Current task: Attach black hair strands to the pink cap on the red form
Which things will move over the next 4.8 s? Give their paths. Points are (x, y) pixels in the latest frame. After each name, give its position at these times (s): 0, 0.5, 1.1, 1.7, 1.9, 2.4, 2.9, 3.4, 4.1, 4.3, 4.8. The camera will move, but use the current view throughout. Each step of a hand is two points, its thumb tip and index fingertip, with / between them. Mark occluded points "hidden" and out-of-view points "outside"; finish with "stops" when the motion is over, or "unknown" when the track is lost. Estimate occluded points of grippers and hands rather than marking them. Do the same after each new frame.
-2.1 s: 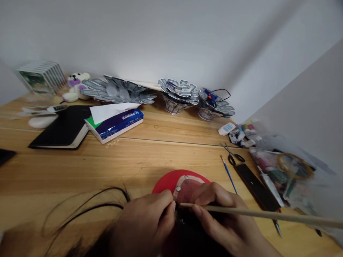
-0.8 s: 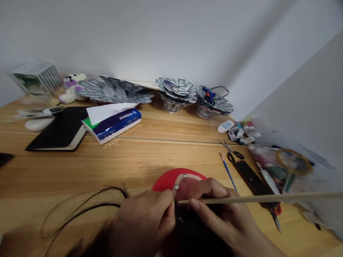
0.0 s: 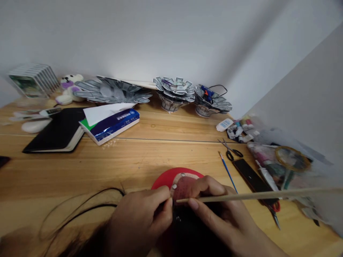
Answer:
long wooden-handled hair hook: (258, 196) (257, 192) (251, 188) (246, 184) (245, 184) (242, 206) (186, 208) (244, 199) (250, 200) (255, 196) (249, 192)
bundle of black hair strands: (105, 205) (105, 205) (104, 205) (113, 201) (114, 200) (116, 199) (116, 199) (113, 199) (102, 206) stops
left hand: (165, 202)/(162, 216) (165, 202)/(158, 215) (158, 206)/(163, 221) (155, 211)/(168, 218) (155, 208)/(168, 217) (158, 206)/(165, 220) (158, 205)/(165, 217) (159, 202)/(167, 215) (158, 194)/(162, 210) (158, 195)/(161, 212) (158, 194)/(163, 210)
right hand: (190, 199)/(190, 208) (189, 198)/(189, 206) (187, 196)/(188, 207) (190, 193)/(190, 204) (190, 193)/(191, 200) (193, 201)/(193, 209) (188, 221)/(185, 227) (194, 204)/(197, 212) (190, 201)/(190, 210) (190, 200)/(192, 211) (188, 198)/(189, 209)

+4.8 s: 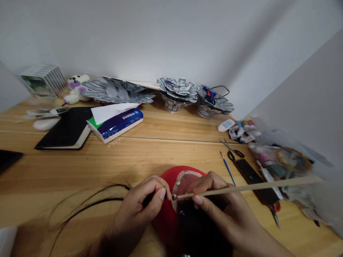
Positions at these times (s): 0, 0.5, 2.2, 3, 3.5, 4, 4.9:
long wooden-handled hair hook: (250, 187) (244, 178) (291, 186) (306, 161) (169, 232) (195, 228) (260, 218)
bundle of black hair strands: (113, 198) (115, 199) (68, 191) (39, 231) (92, 206) (118, 193) (120, 189)
left hand: (163, 188)/(168, 203) (167, 191)/(170, 208) (140, 169)/(137, 192) (85, 167)/(66, 198) unknown
right hand: (192, 192)/(194, 203) (192, 189)/(195, 206) (198, 170)/(202, 183) (253, 132)/(254, 142) (181, 251)/(162, 239) unknown

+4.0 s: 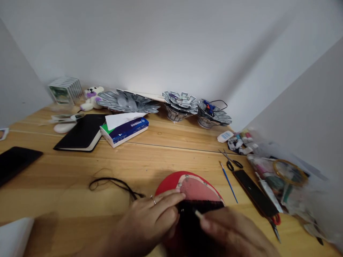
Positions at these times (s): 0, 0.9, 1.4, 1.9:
long wooden-handled hair hook: (195, 223) (249, 212) (239, 217) (233, 218)
bundle of black hair strands: (129, 190) (130, 187) (132, 184) (133, 184)
left hand: (174, 212)/(178, 210) (174, 223)/(176, 222) (173, 221)/(179, 212) (175, 218)/(179, 213)

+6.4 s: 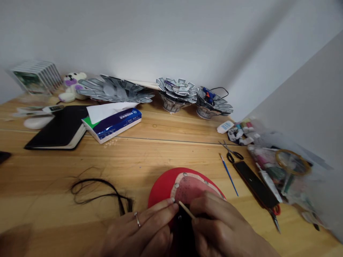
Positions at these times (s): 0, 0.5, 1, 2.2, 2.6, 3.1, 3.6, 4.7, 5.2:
long wooden-handled hair hook: (189, 213) (189, 213) (230, 230) (264, 213) (264, 211) (267, 204) (263, 198) (259, 211) (252, 228)
bundle of black hair strands: (116, 191) (116, 191) (116, 191) (113, 198) (112, 196) (112, 193) (117, 195) stops
right hand: (187, 227)/(192, 240) (190, 226)/(192, 236) (195, 209)/(203, 223) (195, 202)/(201, 213) (195, 199)/(201, 209) (194, 197)/(196, 203) (195, 194)/(195, 200) (199, 202)/(201, 209) (200, 209)/(201, 214)

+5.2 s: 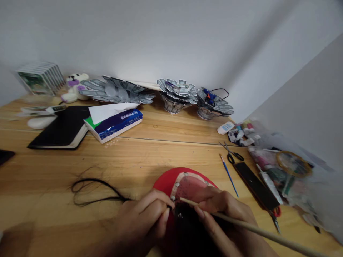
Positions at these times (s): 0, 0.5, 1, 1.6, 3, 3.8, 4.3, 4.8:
long wooden-handled hair hook: (252, 228) (224, 232) (260, 207) (268, 213) (259, 198) (251, 192) (259, 200) (243, 185)
bundle of black hair strands: (117, 193) (118, 194) (116, 192) (110, 196) stops
left hand: (158, 206)/(170, 213) (160, 208)/(171, 215) (158, 199)/(171, 206) (162, 191)/(168, 214) (165, 192)/(171, 207) (162, 189)/(167, 204) (164, 191)/(168, 208) (162, 190)/(162, 208)
right hand: (200, 209)/(201, 214) (198, 223)/(195, 227) (199, 204)/(203, 212) (197, 204)/(195, 213) (196, 198)/(197, 213) (198, 195)/(200, 212) (196, 201)/(197, 215) (197, 195)/(198, 214)

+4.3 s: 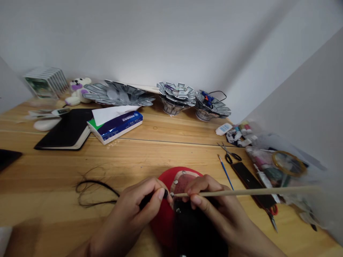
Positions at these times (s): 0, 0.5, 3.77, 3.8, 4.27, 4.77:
long wooden-handled hair hook: (248, 192) (234, 179) (192, 240) (201, 231) (277, 189) (253, 211)
bundle of black hair strands: (114, 191) (114, 191) (127, 185) stops
left hand: (164, 187)/(167, 203) (162, 186)/(162, 203) (159, 210)/(163, 216) (158, 212)/(162, 219) (163, 231)/(165, 227) (169, 218)/(172, 225)
right hand: (193, 195)/(193, 207) (194, 189)/(194, 206) (206, 248)/(191, 235) (206, 248)/(191, 235) (211, 178)/(206, 185) (192, 196)/(199, 207)

